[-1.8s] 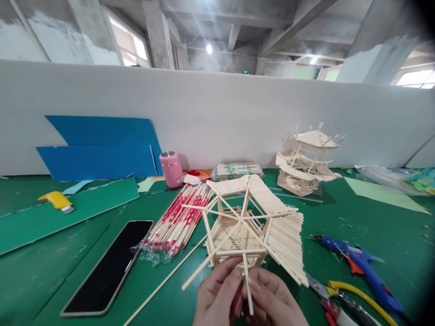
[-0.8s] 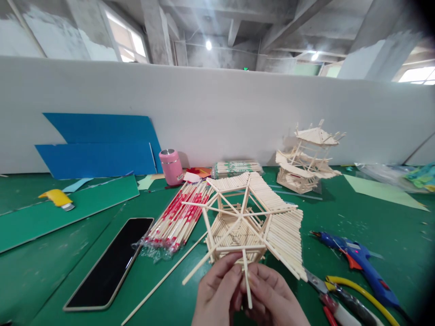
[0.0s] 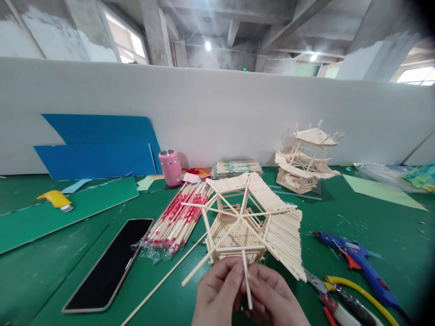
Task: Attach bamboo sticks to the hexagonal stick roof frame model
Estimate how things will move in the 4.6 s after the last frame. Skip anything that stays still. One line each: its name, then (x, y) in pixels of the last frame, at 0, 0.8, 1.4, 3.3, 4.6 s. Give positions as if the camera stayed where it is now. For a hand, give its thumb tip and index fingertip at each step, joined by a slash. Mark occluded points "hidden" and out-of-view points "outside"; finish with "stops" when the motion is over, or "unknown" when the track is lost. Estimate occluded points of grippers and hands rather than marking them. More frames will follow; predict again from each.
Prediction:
left hand: (246, 263)/(246, 263) (244, 260)/(245, 275) (246, 262)/(244, 273) (241, 286)/(246, 254) (235, 271)/(238, 247)
right hand: (247, 276)/(244, 292) (246, 274)/(243, 293) (247, 275)/(244, 295) (248, 275)/(247, 293) (247, 273)/(252, 297)

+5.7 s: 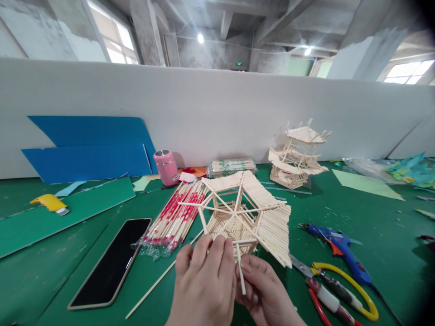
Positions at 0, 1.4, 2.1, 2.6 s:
left hand: (229, 264)/(233, 243) (207, 248)/(218, 232) (219, 255)/(229, 246) (217, 257)/(229, 246)

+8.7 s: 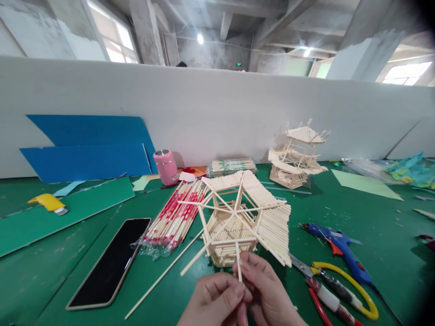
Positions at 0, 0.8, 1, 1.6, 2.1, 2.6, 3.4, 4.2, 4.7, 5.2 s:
left hand: (245, 284)/(248, 304) (244, 281)/(249, 302) (244, 281)/(248, 300) (239, 282)/(248, 300) (239, 277)/(248, 300) (237, 281)/(247, 299) (239, 280)/(247, 298) (238, 279)/(247, 299) (240, 281)/(248, 301) (243, 279)/(252, 300)
right hand: (240, 263)/(239, 272) (240, 263)/(238, 271) (240, 263)/(239, 272) (242, 262)/(237, 271) (242, 262)/(233, 271) (243, 260)/(234, 270) (241, 263)/(231, 267) (241, 263)/(230, 269) (240, 259)/(232, 270) (262, 269)/(248, 249)

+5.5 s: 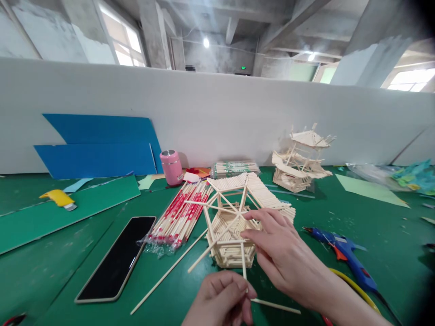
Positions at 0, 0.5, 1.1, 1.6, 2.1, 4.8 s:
right hand: (262, 249)/(243, 247) (260, 252)/(245, 252) (259, 251)/(245, 252) (259, 250)/(243, 250) (249, 249)/(241, 250) (245, 244)/(241, 250)

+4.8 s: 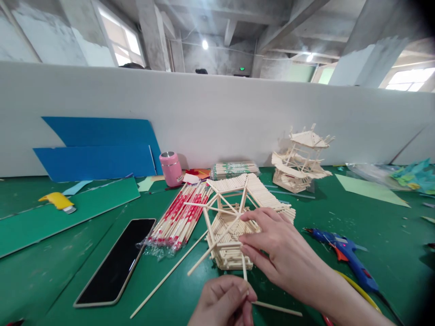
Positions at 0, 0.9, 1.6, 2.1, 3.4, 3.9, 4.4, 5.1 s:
right hand: (245, 246)/(241, 252) (247, 245)/(240, 250) (247, 244)/(240, 251) (245, 245)/(241, 252) (255, 252)/(241, 253) stops

